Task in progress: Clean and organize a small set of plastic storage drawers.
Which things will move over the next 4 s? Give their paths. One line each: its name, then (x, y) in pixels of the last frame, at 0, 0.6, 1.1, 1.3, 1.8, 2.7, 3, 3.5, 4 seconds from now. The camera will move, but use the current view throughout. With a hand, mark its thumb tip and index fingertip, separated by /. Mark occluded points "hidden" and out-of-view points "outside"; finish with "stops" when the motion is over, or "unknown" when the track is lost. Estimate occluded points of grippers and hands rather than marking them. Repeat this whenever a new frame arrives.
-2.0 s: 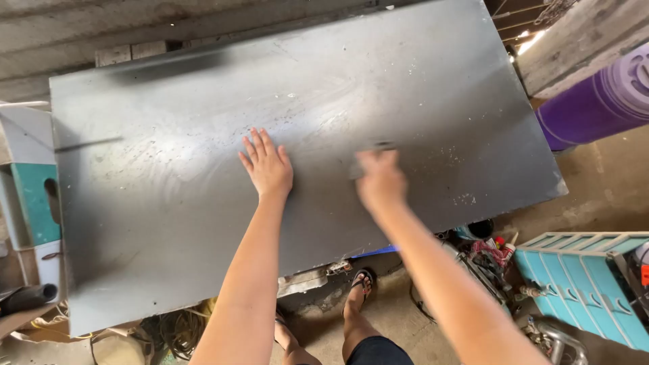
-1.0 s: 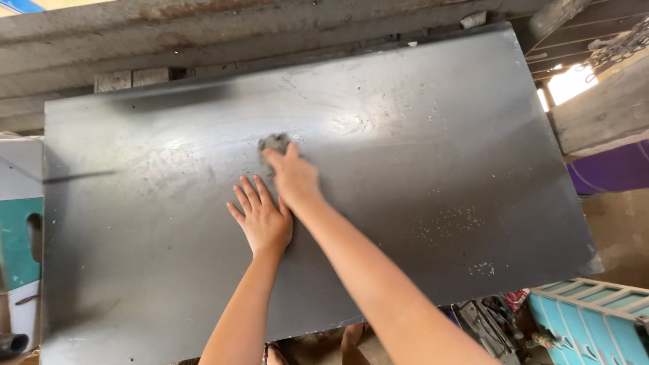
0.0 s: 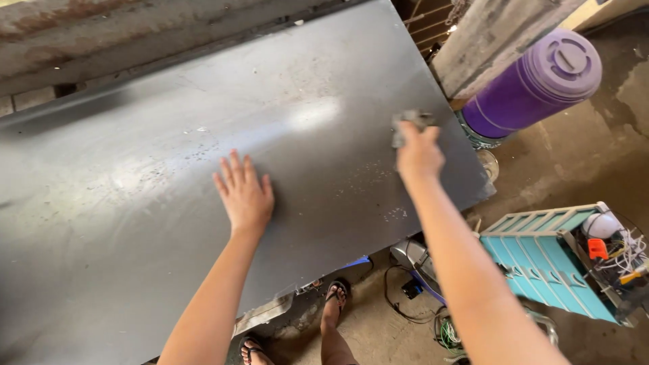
gray cleaning rag: (412, 127) (347, 151) (350, 79) (276, 78) (422, 78) (197, 290) (113, 343) outside (466, 358)
left hand: (265, 176)/(244, 155) (293, 146)/(269, 127) (291, 137)/(263, 117) (293, 132)/(262, 115) (289, 132)/(258, 114) (156, 301)/(131, 280) (104, 326)/(119, 302) outside (417, 310)/(416, 300)
right hand: (401, 141)/(401, 124) (356, 169)/(337, 157) (347, 105)/(341, 94) (277, 93)/(269, 90) (415, 107)/(417, 83) (208, 301)/(196, 278) (138, 321)/(151, 289) outside (462, 322)/(461, 293)

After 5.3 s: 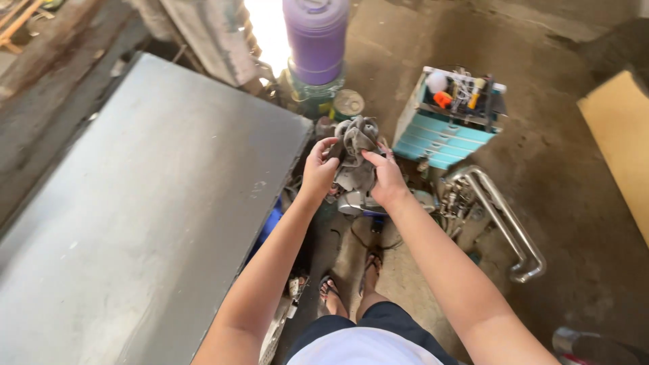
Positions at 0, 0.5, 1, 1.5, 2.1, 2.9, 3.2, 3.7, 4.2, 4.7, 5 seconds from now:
gray cleaning rag: (355, 150) (259, 156) (259, 156) (259, 156) (259, 156) hidden hidden hidden hidden hidden hidden
bundle of wires and brushes: (467, 93) (467, 93) (467, 93) (467, 93) (467, 93) (467, 93) (470, 104) (470, 103) (473, 103) (506, 94) (548, 106)
left hand: (336, 163)/(338, 140) (273, 151)/(265, 131) (411, 150)/(411, 136) (484, 154)/(482, 144) (477, 127)/(475, 122) (457, 119)/(436, 109) (460, 119)/(428, 109) (461, 118)/(426, 111) (469, 117)/(450, 113) (499, 114)/(482, 104) (541, 128)/(525, 110)
right hand: (366, 151)/(366, 138) (315, 135)/(319, 125) (456, 161)/(446, 153) (554, 170)/(538, 164) (541, 144)/(526, 143) (490, 130)/(495, 135) (475, 131)/(496, 137) (482, 129)/(481, 134) (466, 124)/(470, 124) (500, 117)/(503, 111) (538, 134)/(537, 128)

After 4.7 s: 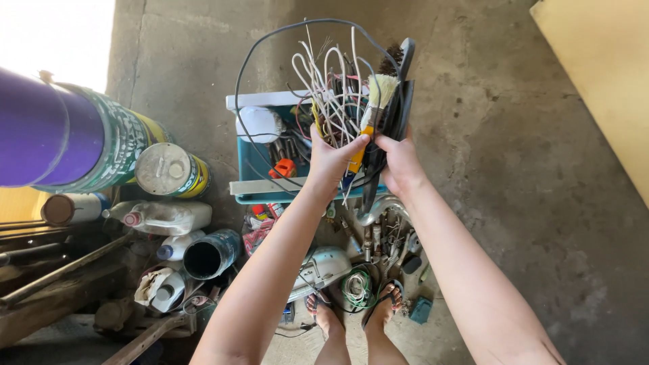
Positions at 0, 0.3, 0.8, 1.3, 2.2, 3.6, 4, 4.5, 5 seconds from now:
bundle of wires and brushes: (352, 106) (442, 107) (529, 165) (482, 171) (465, 175) (443, 185) stops
white LED light bulb: (259, 124) (259, 124) (259, 124) hidden hidden (253, 115) (256, 112) (319, 95) (472, 126)
left hand: (366, 138)/(335, 118) (451, 146)/(413, 107) (524, 198)/(501, 163) (481, 191)/(467, 172) (461, 186)/(442, 164) (266, 126)/(225, 124) (253, 130)/(231, 119) (277, 133)/(261, 116) (436, 134)/(434, 113)
right hand: (376, 134)/(379, 113) (454, 144)/(450, 128) (524, 200)/(521, 187) (480, 192)/(479, 184) (476, 199)/(487, 204) (323, 127)/(371, 100) (262, 133)/(263, 88) (307, 114)/(337, 67) (462, 139)/(502, 112)

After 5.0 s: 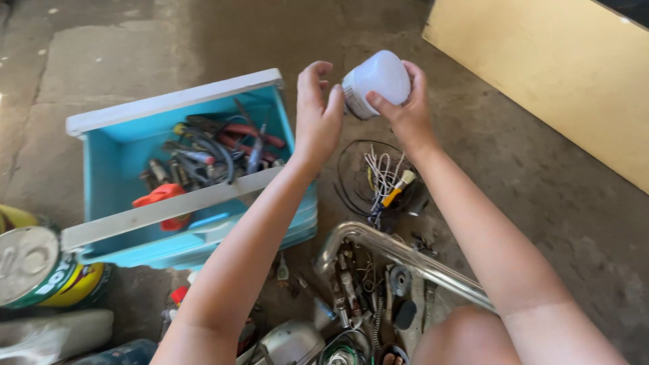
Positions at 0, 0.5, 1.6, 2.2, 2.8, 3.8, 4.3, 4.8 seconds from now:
white LED light bulb: (376, 84) (401, 159) (390, 179) (393, 165) (394, 160) (368, 158) stops
left hand: (338, 89)/(327, 66) (371, 169)/(366, 157) (377, 206)/(373, 181) (375, 199)/(370, 178) (377, 195)/(371, 174) (257, 97)/(228, 56) (172, 152)/(138, 148) (171, 148)/(158, 150)
right hand: (370, 95)/(398, 62) (399, 160)/(424, 151) (399, 175)/(408, 170) (395, 176)/(414, 158) (392, 169)/(414, 152) (291, 95)/(304, 65) (200, 140)/(234, 116) (203, 117)/(210, 116)

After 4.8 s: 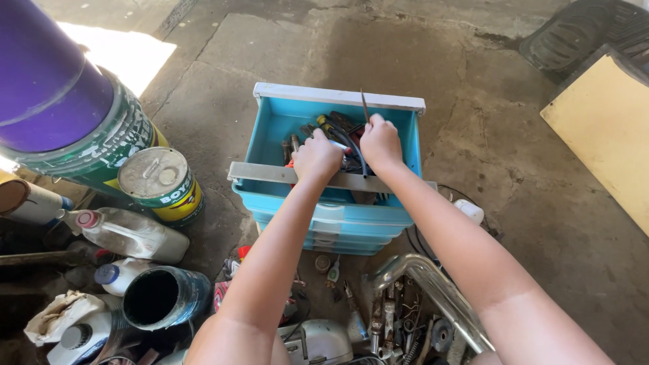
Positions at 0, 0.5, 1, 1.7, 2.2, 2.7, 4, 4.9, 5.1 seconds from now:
folded black cable: (349, 142) (332, 134) (349, 108) (489, 124) (482, 204) (442, 226) hidden hidden hidden
left hand: (338, 144)/(321, 141) (321, 139)/(303, 116) (334, 136)/(311, 113) (444, 157)/(454, 134) (478, 240)/(481, 224) (428, 238)/(425, 225) (514, 179)/(504, 140) (341, 153)/(329, 139) (342, 154)/(325, 142)
right hand: (365, 127)/(369, 128) (342, 152)/(351, 136) (369, 125)/(370, 108) (487, 142)/(501, 130) (482, 220)/(495, 211) (441, 239)/(453, 232) (505, 142)/(503, 137) (341, 197)/(361, 137) (345, 175)/(377, 130)

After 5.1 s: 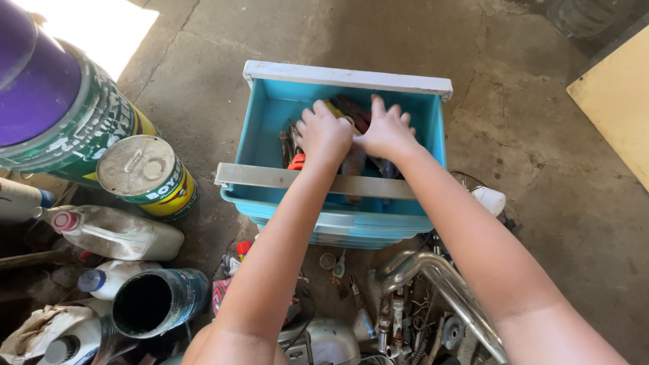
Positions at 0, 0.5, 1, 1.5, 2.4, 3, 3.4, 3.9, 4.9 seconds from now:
red-handled pliers: (354, 112) (354, 112) (359, 115) (433, 73) (584, 258) (524, 287) (515, 290) (610, 320) hidden
left hand: (340, 121)/(322, 107) (340, 125)/(322, 111) (330, 112)/(320, 97) (358, 87)/(349, 72) (573, 252)/(580, 243) (513, 275)/(517, 265) (526, 273)/(533, 260) (623, 233)/(631, 200) (321, 111)/(326, 99)
right hand: (343, 144)/(379, 94) (345, 148)/(383, 99) (359, 125)/(370, 120) (450, 79)/(457, 70) (577, 268)/(572, 260) (529, 290)/(524, 289) (530, 292)/(534, 286) outside (332, 182)/(359, 122)

